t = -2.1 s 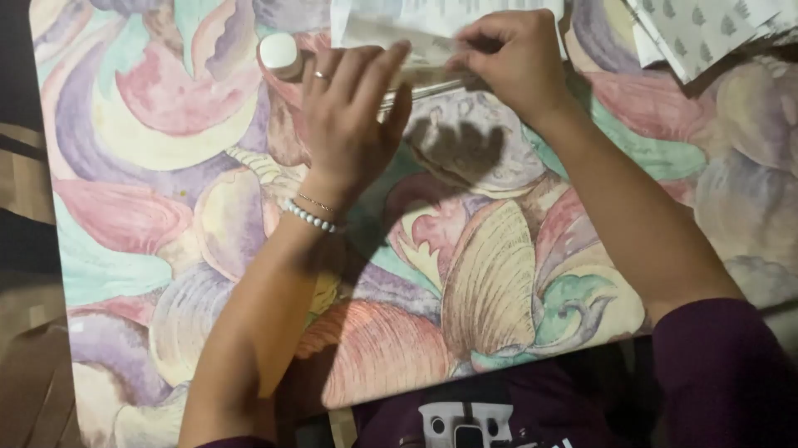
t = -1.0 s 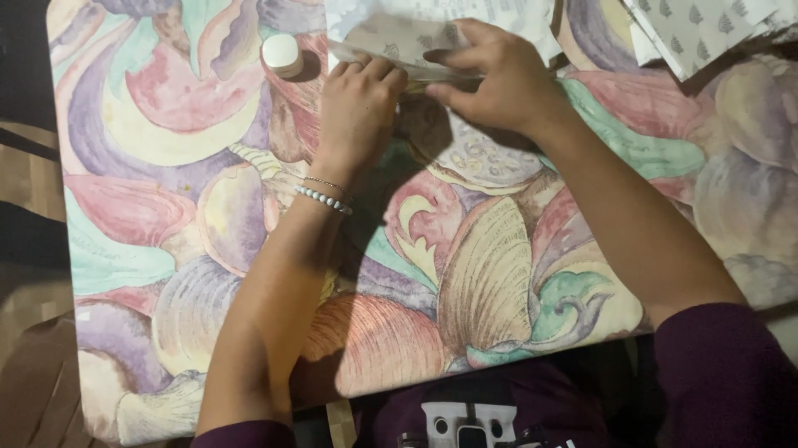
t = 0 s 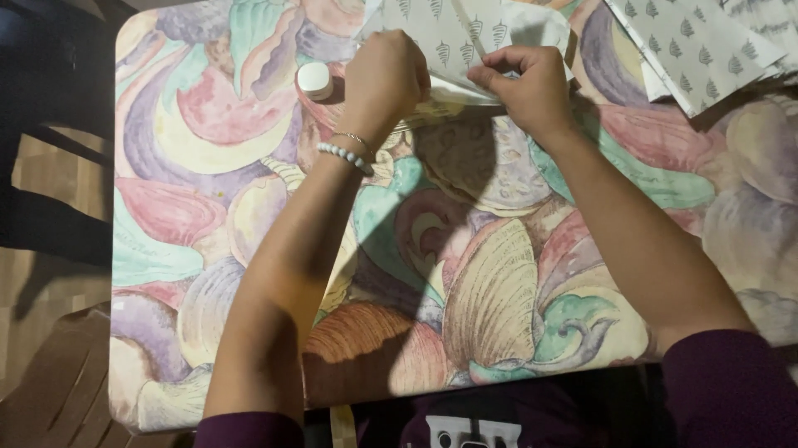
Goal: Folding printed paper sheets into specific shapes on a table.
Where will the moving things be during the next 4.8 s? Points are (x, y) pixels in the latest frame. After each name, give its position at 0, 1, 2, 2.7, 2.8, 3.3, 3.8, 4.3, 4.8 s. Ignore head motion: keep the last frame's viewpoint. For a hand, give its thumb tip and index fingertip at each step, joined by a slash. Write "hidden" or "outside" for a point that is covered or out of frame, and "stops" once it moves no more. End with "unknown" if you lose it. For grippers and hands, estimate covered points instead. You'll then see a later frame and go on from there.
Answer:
white leaf-printed paper sheet: (455, 37) (461, 41) (447, 192) (439, 135) (435, 134) (428, 134) (428, 137) (433, 140) (434, 133)
left hand: (400, 89)/(427, 96) (408, 90)/(404, 111) (388, 174)/(372, 164) (332, 150)/(335, 145) (322, 157)/(326, 156) (315, 156)/(323, 153) (311, 156)/(321, 160) (303, 149)/(318, 149) (309, 154)/(326, 149)
right hand: (467, 69)/(476, 69) (471, 69)/(475, 71) (452, 269)/(434, 213) (517, 151)/(556, 84) (517, 153)/(557, 80) (501, 168)/(548, 84) (512, 165)/(548, 92) (507, 165)/(544, 87) (493, 167)/(531, 95)

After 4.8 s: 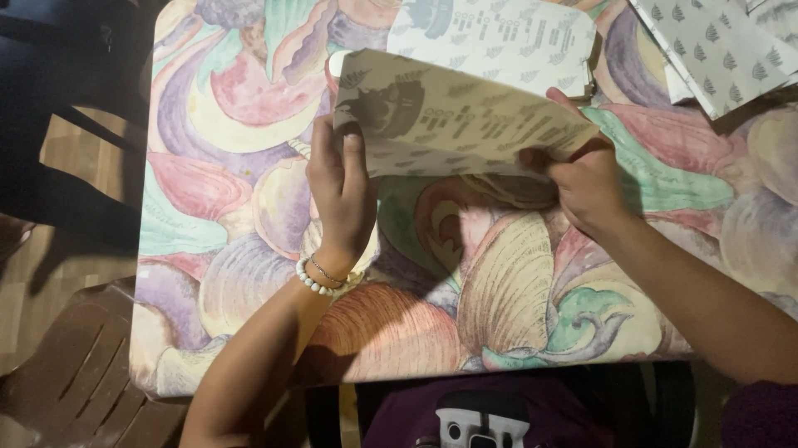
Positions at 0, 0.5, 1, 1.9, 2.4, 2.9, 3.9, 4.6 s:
white leaf-printed paper sheet: (461, 121) (464, 121) (455, 121) (449, 125) (445, 131) (446, 132) (448, 131) (464, 156)
small white earbud: hidden hidden hidden hidden hidden (133, 343) (185, 317) (182, 322)
right hand: (515, 159)/(556, 91) (523, 154)/(572, 83) (494, 92)/(505, 67) (487, 89)/(494, 92) (494, 89)/(501, 91) (499, 86)/(507, 89) (503, 94)/(507, 91) (499, 101)/(504, 97)

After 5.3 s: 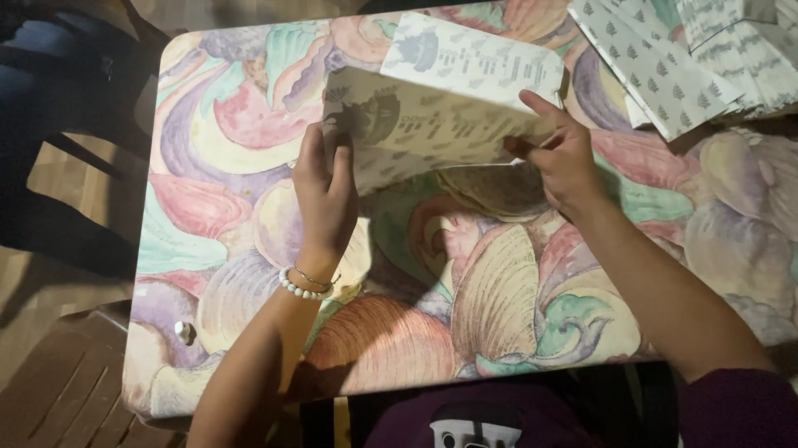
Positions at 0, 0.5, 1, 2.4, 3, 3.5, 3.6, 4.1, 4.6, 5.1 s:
white leaf-printed paper sheet: (436, 124) (439, 129) (431, 127) (428, 128) (430, 127) (428, 120) (427, 121) (428, 121) (430, 133) (471, 249)
left hand: (338, 145)/(347, 137) (339, 150)/(349, 143) (344, 146)/(349, 149) (340, 149)/(340, 132) (354, 149)/(349, 136) (355, 153)/(351, 137) (353, 151)/(349, 136) (352, 157)/(353, 141) (358, 162)/(359, 143) (372, 219)/(348, 179)
right hand: (503, 145)/(527, 89) (496, 144)/(513, 112) (519, 108)/(546, 61) (458, 99)/(462, 87) (464, 95)/(468, 86) (463, 94)/(468, 83) (465, 93)/(471, 82) (464, 93)/(470, 78) (471, 92)/(477, 88) (481, 186)/(476, 184)

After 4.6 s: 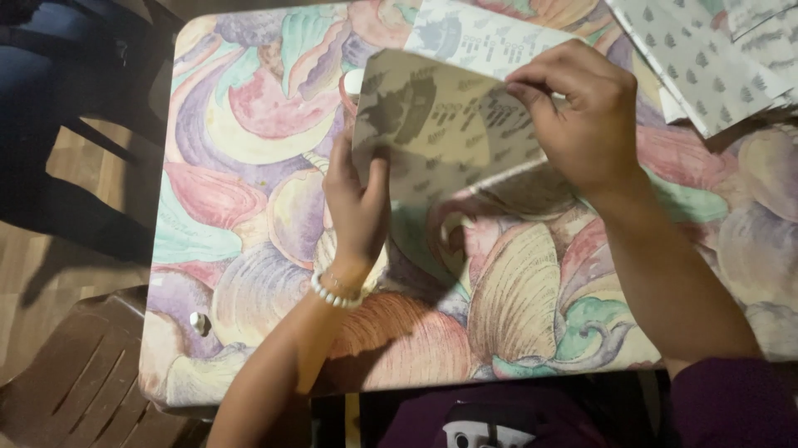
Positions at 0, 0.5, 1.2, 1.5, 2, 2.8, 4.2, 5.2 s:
white leaf-printed paper sheet: (455, 127) (492, 248) (489, 258) (486, 259) (484, 263) (480, 261) (487, 264) (497, 262)
left hand: (378, 156)/(379, 136) (391, 216)/(366, 174) (400, 201)/(398, 207) (401, 211)/(398, 213) (406, 211)/(400, 217) (369, 202)/(380, 193) (430, 245)/(442, 217) (435, 241)/(464, 209)
right hand: (501, 84)/(508, 80) (505, 182)/(499, 180) (497, 189)/(497, 196) (501, 195)/(490, 200) (499, 208)/(466, 200) (496, 203)/(462, 200) (533, 210)/(501, 201) (561, 211)/(523, 199)

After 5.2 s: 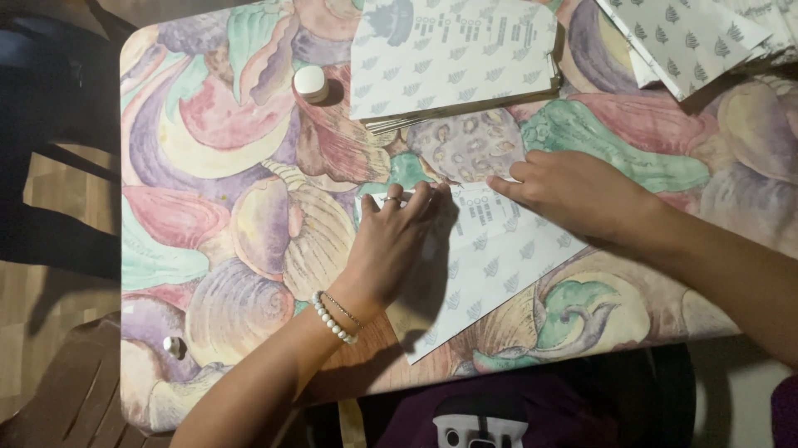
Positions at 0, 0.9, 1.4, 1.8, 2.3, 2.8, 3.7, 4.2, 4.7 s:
white leaf-printed paper sheet: (474, 253) (473, 254) (473, 252) (473, 251) (476, 252) (475, 245) (491, 127) (517, 221) (501, 206)
left hand: (408, 237)/(435, 200) (432, 231)/(452, 189) (444, 221)/(457, 178) (440, 219)/(453, 193) (422, 221)/(442, 206) (472, 184)/(486, 169) (410, 162)/(415, 157) (395, 171)/(392, 134) (391, 196)/(401, 188)
right hand: (535, 193)/(496, 184) (532, 192)/(509, 189) (590, 188)/(555, 179) (493, 206)/(469, 171) (559, 194)/(550, 187) (613, 146)/(590, 119) (507, 160)/(536, 100) (548, 178)/(493, 139) (476, 177)/(442, 163)

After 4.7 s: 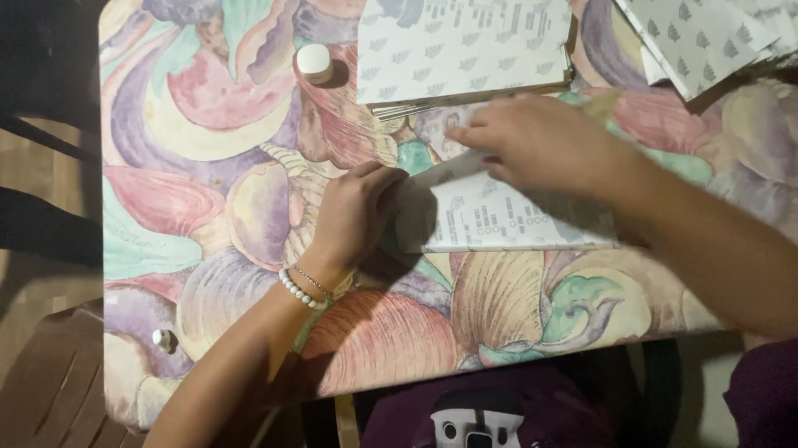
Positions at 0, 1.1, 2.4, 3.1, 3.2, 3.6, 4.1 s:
white leaf-printed paper sheet: (511, 199) (533, 215) (524, 215) stops
left hand: (397, 185)/(408, 177) (425, 259)/(426, 254) (430, 268)/(421, 256) (418, 272)/(432, 263) (417, 271)/(430, 265) (420, 271)/(434, 258) (403, 270)/(439, 256)
right hand: (489, 168)/(452, 153) (486, 303)/(477, 277) (519, 253)/(506, 254) (542, 256)/(517, 246) (541, 258)/(517, 247) (545, 262)/(517, 249) (558, 260)/(522, 247)

